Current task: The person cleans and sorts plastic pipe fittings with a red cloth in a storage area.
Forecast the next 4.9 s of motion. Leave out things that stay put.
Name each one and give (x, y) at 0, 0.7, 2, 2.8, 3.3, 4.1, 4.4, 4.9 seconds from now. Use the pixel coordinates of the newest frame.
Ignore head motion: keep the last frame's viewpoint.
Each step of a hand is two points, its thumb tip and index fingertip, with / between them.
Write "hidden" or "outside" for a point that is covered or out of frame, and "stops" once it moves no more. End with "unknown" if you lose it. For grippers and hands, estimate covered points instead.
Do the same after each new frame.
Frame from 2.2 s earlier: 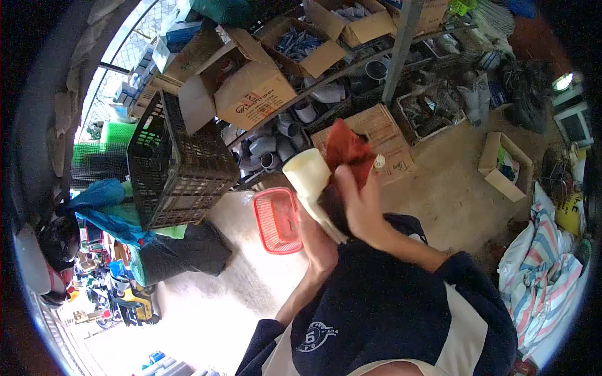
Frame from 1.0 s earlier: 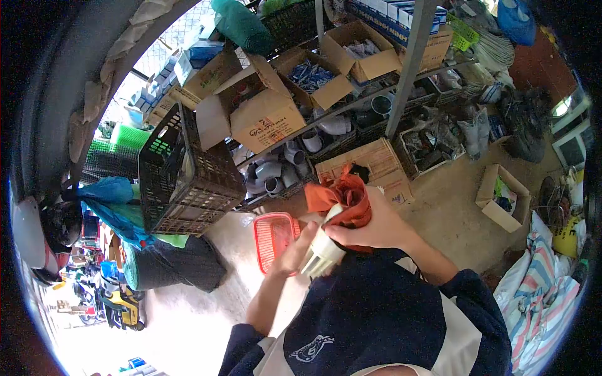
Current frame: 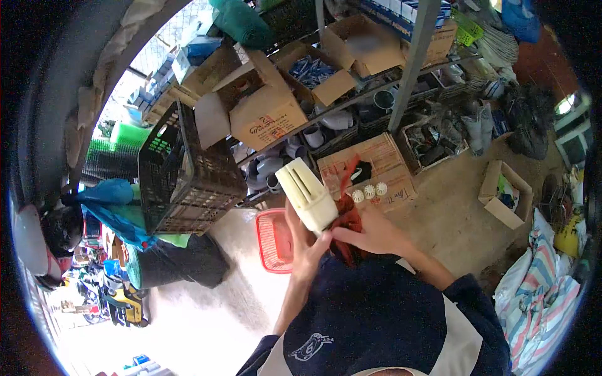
red cloth: (348, 221) (329, 209) (350, 154) (363, 157) (376, 168) (360, 181) (365, 178) (376, 197)
cream slotted plastic pipe fitting: (308, 196) (318, 214) (345, 209) (354, 221) (346, 186) (349, 204) (351, 216) (336, 232)
left hand: (329, 228)/(296, 194) (351, 248)/(319, 209) (367, 240)/(347, 209) (353, 260)/(369, 240) (358, 230)/(349, 211) (321, 224)/(354, 241) (322, 227)/(347, 250) (297, 224)/(321, 221)
right hand: (335, 231)/(334, 210) (326, 227)/(330, 193) (341, 171)/(346, 149) (366, 152)/(358, 149) (347, 180)/(371, 154) (374, 164)/(343, 170) (383, 182)/(351, 183) (366, 231)/(372, 193)

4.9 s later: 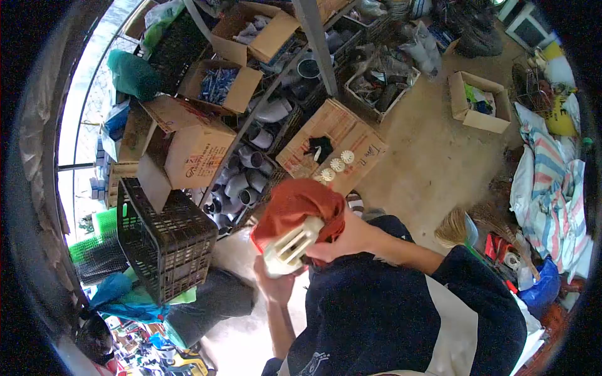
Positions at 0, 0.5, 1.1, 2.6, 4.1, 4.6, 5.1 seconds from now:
red cloth: (301, 207) (347, 196) (372, 139) (326, 175) (211, 300) (215, 293) (259, 254)
cream slotted plastic pipe fitting: (292, 248) (326, 228) (362, 150) stops
cream slotted plastic pipe fitting: hidden hidden hidden hidden (153, 283) (153, 283) (164, 262)
left hand: (251, 257)/(277, 239) (318, 253)/(302, 228) (322, 287)/(320, 283) (296, 217)/(300, 203) (187, 312)/(180, 309) (195, 287)/(186, 279) (131, 262)/(130, 259)
right hand: (303, 252)/(298, 202) (341, 213)/(338, 199) (364, 148)/(374, 138) (349, 182)/(328, 177) (204, 255)/(210, 275) (205, 265)/(194, 278) (261, 239)/(249, 240)

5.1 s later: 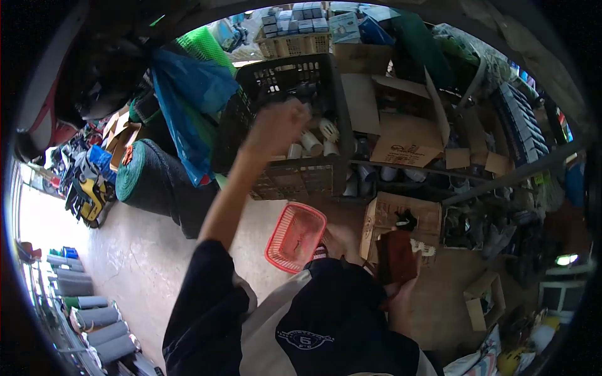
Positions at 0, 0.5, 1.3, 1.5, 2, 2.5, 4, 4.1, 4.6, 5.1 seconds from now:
red cloth: (396, 258) (403, 286) (418, 236) (417, 212) (441, 205) (427, 210) (409, 244) (426, 231) (410, 245) (416, 242)
cream slotted plastic pipe fitting: (267, 147) (275, 144) (315, 200) (375, 236) (399, 228) (394, 210) (370, 209) (385, 231) (365, 200) (380, 208)
left hand: (305, 118)/(301, 113) (266, 157)/(267, 152) (291, 184)/(338, 182) (378, 220)/(383, 210) (421, 226)/(410, 200) (415, 218)/(395, 186) (375, 201)/(385, 195) (392, 223)/(397, 207) (362, 192)/(376, 178) (408, 207)/(394, 185)
right hand: (421, 254)/(400, 242) (425, 295)/(415, 281) (443, 235)/(425, 213) (421, 222)/(421, 190) (444, 217)/(451, 186) (425, 213)/(430, 180) (403, 257)/(417, 219) (426, 233)/(434, 198) (407, 257)/(417, 220) (409, 256)/(426, 219)

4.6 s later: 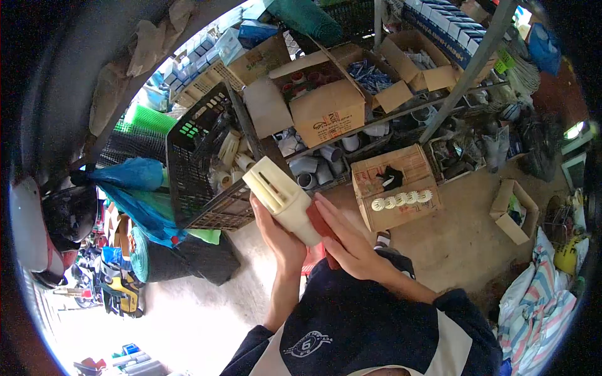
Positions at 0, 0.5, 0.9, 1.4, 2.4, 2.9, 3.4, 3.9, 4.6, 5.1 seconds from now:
red cloth: (323, 227) (328, 222) (340, 175) (340, 180) (333, 220) (334, 227) (335, 200) (338, 196) (319, 189) (290, 196)
cream slotted plastic pipe fitting: (282, 199) (294, 202) (339, 225) (340, 228) (319, 198) (312, 194) (323, 218) (334, 232) (325, 224) (308, 234)
left hand: (250, 203)/(266, 181) (286, 199)/(281, 180) (334, 216)/(319, 186) (328, 214)/(328, 187) (292, 192)/(301, 177) (289, 192)/(304, 179) (311, 201)/(326, 190) (311, 211)/(323, 195) (302, 205)/(316, 187) (282, 218)/(292, 202)
right hand: (325, 240)/(320, 200) (326, 238)/(330, 194) (340, 192)/(345, 143) (346, 197)/(344, 154) (326, 254)/(326, 213) (330, 265)/(323, 233) (335, 231)/(330, 191) (338, 223)/(337, 177) (324, 198)/(315, 163) (293, 212)/(289, 174)

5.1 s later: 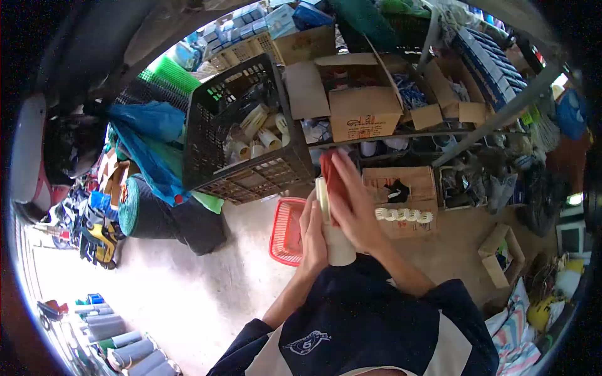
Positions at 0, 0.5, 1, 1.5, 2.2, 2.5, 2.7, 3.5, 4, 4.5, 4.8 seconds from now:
red cloth: (332, 182) (323, 193) (370, 214) (372, 219) (380, 223) (381, 219) (379, 213) (332, 188) (351, 189) (355, 201) (342, 219)
cream slotted plastic pipe fitting: (333, 224) (323, 223) (347, 206) (352, 213) (362, 213) (363, 209) (359, 204) (332, 227) (340, 214) (334, 208) (322, 199)
left hand: (312, 203)/(323, 189) (298, 208)/(303, 187) (194, 205)/(147, 183) (188, 185)/(167, 162) (186, 186)/(166, 170) (183, 180)/(165, 165) (176, 176)/(157, 163) (315, 209)/(320, 194) (330, 196)/(337, 187) (316, 198)/(328, 186) (320, 196)/(320, 183)
right hand: (332, 198)/(336, 160) (323, 207)/(321, 163) (353, 228)/(366, 184) (356, 240)/(369, 199) (366, 232)/(379, 199) (368, 231)/(380, 198) (364, 226)/(376, 190) (330, 217)/(331, 175) (351, 203)/(355, 162) (348, 215)/(357, 174) (337, 232)/(348, 189)

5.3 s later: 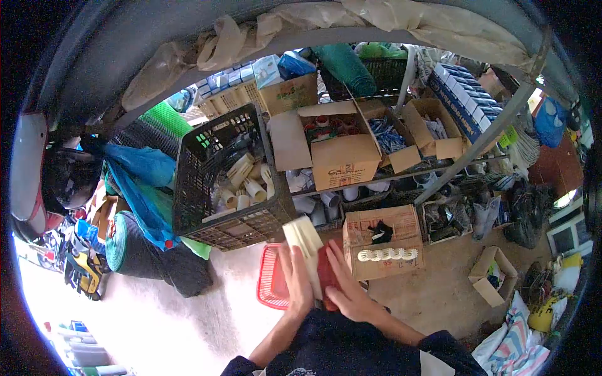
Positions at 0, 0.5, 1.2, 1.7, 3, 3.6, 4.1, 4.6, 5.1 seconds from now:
red cloth: (328, 273) (337, 253) (335, 237) (336, 247) (350, 268) (314, 226) (373, 212) (330, 189) (323, 203)
cream slotted plastic pipe fitting: (306, 254) (320, 267) (328, 278) (320, 260) (337, 282) (296, 187) (317, 143) (327, 171) (305, 169)
left hand: (290, 251)/(291, 239) (296, 255)/(317, 245) (312, 258)/(318, 247) (318, 248)/(317, 232) (341, 290)/(332, 262) (274, 174)/(298, 170) (308, 123)/(321, 130) (320, 166)/(338, 164) (287, 166)/(302, 161)
right hand: (328, 286)/(331, 248) (335, 276)/(337, 233) (333, 256)/(339, 220) (329, 262)/(344, 224) (337, 244)/(333, 254) (309, 239)/(314, 205) (402, 190)/(374, 177) (317, 211)/(316, 186) (318, 207)/(326, 181)

